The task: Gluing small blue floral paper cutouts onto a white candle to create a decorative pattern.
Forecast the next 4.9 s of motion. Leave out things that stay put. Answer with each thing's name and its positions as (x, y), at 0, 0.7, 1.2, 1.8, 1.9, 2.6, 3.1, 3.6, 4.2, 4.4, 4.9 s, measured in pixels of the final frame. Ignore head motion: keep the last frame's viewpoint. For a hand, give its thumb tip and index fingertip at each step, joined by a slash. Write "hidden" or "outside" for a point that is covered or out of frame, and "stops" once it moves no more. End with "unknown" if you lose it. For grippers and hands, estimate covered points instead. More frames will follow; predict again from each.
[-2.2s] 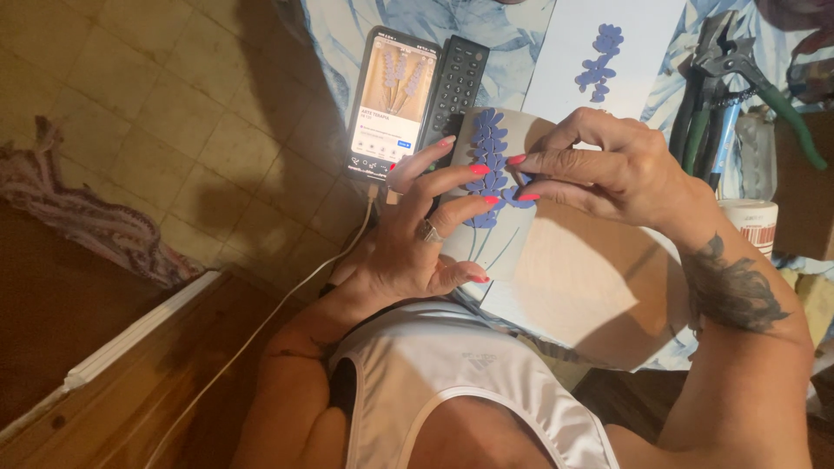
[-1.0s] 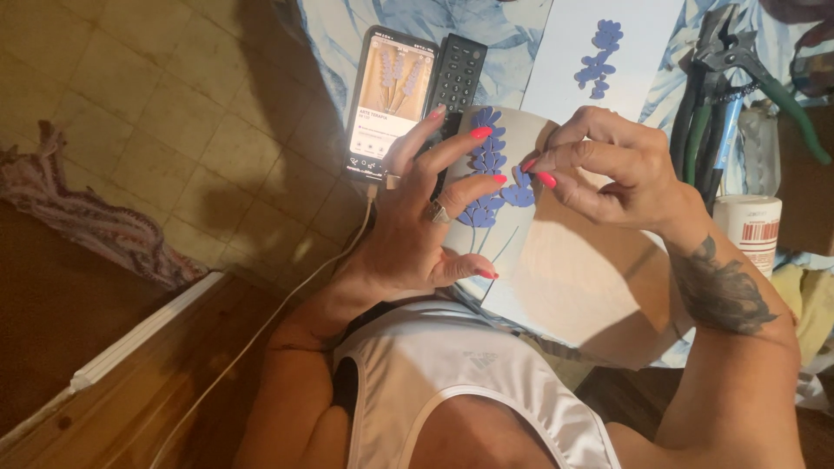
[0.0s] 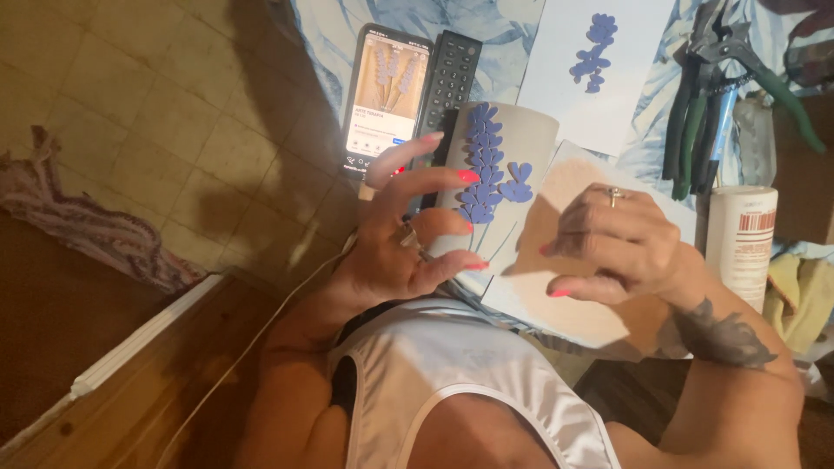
left hand: (479, 252)/(460, 244) (505, 400)/(520, 393) (495, 244)/(501, 167) (507, 276)/(521, 151) stops
right hand: (549, 288)/(548, 247) (532, 423)/(497, 339) (564, 270)/(549, 187) (543, 267)/(529, 187) (541, 268)/(529, 185) (545, 262)/(532, 184) (541, 266)/(526, 185) (548, 261)/(536, 178) (541, 259)/(531, 186) (532, 260)/(526, 188) (525, 258)/(525, 188)

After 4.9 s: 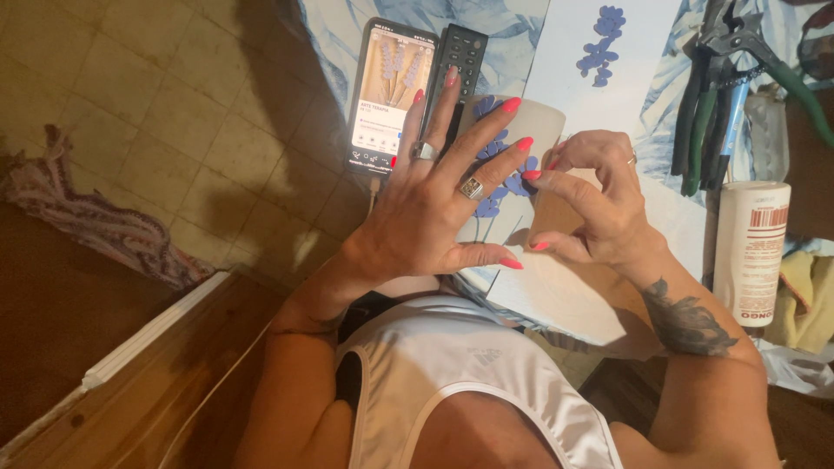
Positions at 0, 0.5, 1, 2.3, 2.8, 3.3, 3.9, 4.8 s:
small blue petal cutout: (599, 82) (599, 82) (590, 83) (630, 334) (620, 312) (562, 297) (577, 311) (604, 336)
left hand: (516, 268)/(529, 142) (496, 260)/(508, 142) (505, 214)/(508, 153) (599, 387)/(625, 318) (574, 330)/(606, 291) (555, 329)/(539, 329) (531, 364)/(531, 357) (595, 362)/(622, 350)
right hand: (531, 248)/(531, 177) (678, 133)/(677, 111) (589, 81)/(596, 80) (623, 330)/(639, 336) (622, 325)/(637, 320) (625, 281)/(633, 276) (544, 284)/(551, 278) (598, 325)/(629, 317)

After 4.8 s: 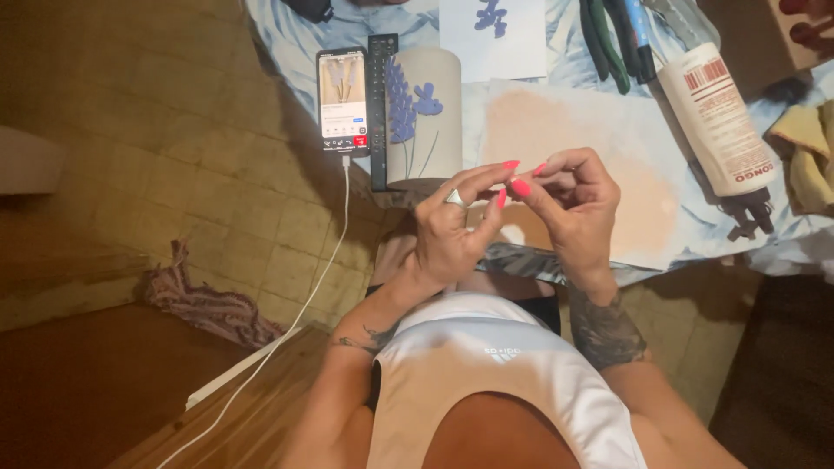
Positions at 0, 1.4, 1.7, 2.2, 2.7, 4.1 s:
white glue bottle: (715, 124) (715, 124) (715, 124) (715, 124) (715, 124) (770, 205)
small blue petal cutout: (513, 181) (500, 195) (502, 197) (525, 211) (549, 226) (560, 231)
left hand: (501, 196)/(510, 171) (495, 203)/(499, 189) (500, 206)/(503, 190) (518, 212)/(531, 208) (543, 226)/(544, 221) (560, 233)/(546, 226)
right hand: (517, 182)/(546, 169) (522, 188)/(520, 180) (507, 201)/(522, 188) (528, 218)/(537, 216) (549, 237)/(548, 234) (768, 253)/(773, 172)

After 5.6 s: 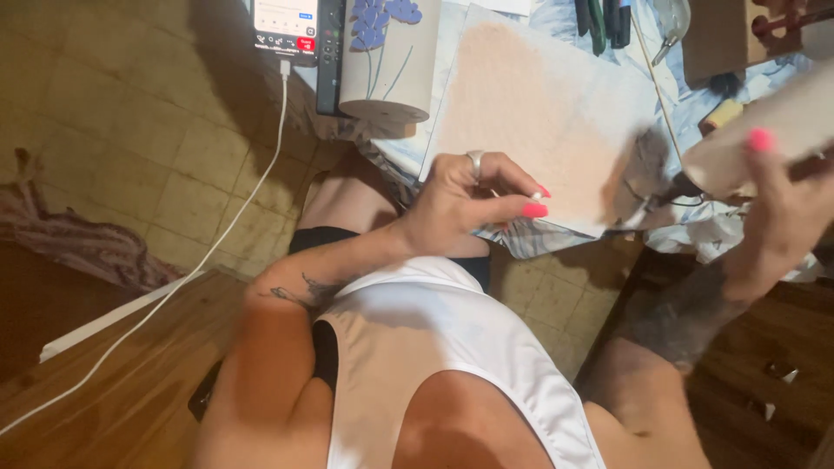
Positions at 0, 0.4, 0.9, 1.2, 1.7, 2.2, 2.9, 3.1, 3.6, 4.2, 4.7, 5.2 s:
white glue bottle: (769, 137) (680, 113) stops
small blue petal cutout: (538, 198) (511, 152) (505, 139) (499, 130) (508, 138) (515, 139) (516, 126) (510, 129) (505, 136) (498, 92) outside outside
left hand: (535, 210)/(537, 199) (499, 161)/(526, 156) (495, 140)/(508, 141) (494, 130)/(502, 131) (460, 124)/(518, 131) (467, 142)/(509, 141) (489, 132)/(522, 132) (485, 138)/(519, 131) (488, 170)/(508, 138) (421, 160)/(446, 125) (355, 26)/outside (361, 21)/outside
right hand: (754, 131)/outside (651, 131)/(685, 113) (515, 142)/(513, 136) (509, 125)/(506, 122) (516, 137)/(520, 129) (526, 135)/(528, 137) (519, 135)/(521, 119) (519, 130)/(517, 121) (520, 126)/(513, 133) (503, 100)/(504, 81) outside outside

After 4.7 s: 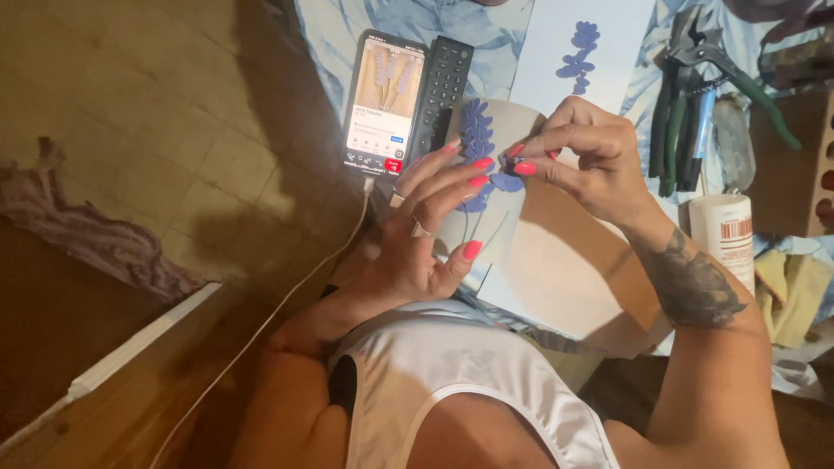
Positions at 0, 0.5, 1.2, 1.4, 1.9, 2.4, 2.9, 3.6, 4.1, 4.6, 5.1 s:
left hand: (476, 242)/(482, 180) (478, 225)/(486, 173) (476, 224)/(485, 177) (477, 227)/(487, 177) (472, 228)/(481, 181) (469, 227)/(480, 184) (458, 223)/(474, 173) (457, 221)/(471, 171) (455, 221)/(472, 174) (457, 219)/(472, 165) (492, 239)/(492, 142)
right hand: (516, 167)/(522, 148) (515, 162)/(519, 143) (524, 160)/(525, 136) (517, 162)/(520, 135) (512, 158)/(519, 138) (511, 159)/(520, 138) (517, 150)/(519, 144) (529, 148)/(518, 145) (532, 149)/(524, 154) (536, 142)/(527, 145) (527, 150)/(515, 143)

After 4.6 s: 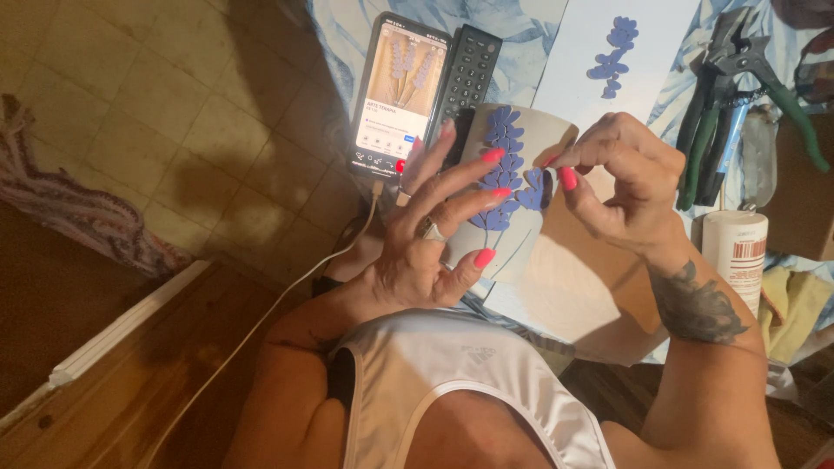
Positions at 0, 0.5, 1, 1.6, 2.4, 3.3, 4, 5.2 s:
small blue petal cutout: hidden hidden hidden hidden (629, 107) (629, 107) (613, 102) (614, 376)
left hand: (483, 252)/(501, 190) (516, 269)/(524, 165) (512, 270)/(518, 159) (500, 272)/(502, 156) (510, 373)/(464, 348) (571, 459)/(562, 415) (548, 412)/(512, 378) (589, 403)/(610, 376)
right hand: (568, 162)/(557, 163) (557, 170)/(545, 162) (579, 194)/(563, 158) (556, 275)/(529, 176) (604, 355)/(576, 366) (552, 430)/(524, 376) (602, 110)/(628, 109) (616, 374)/(621, 359)

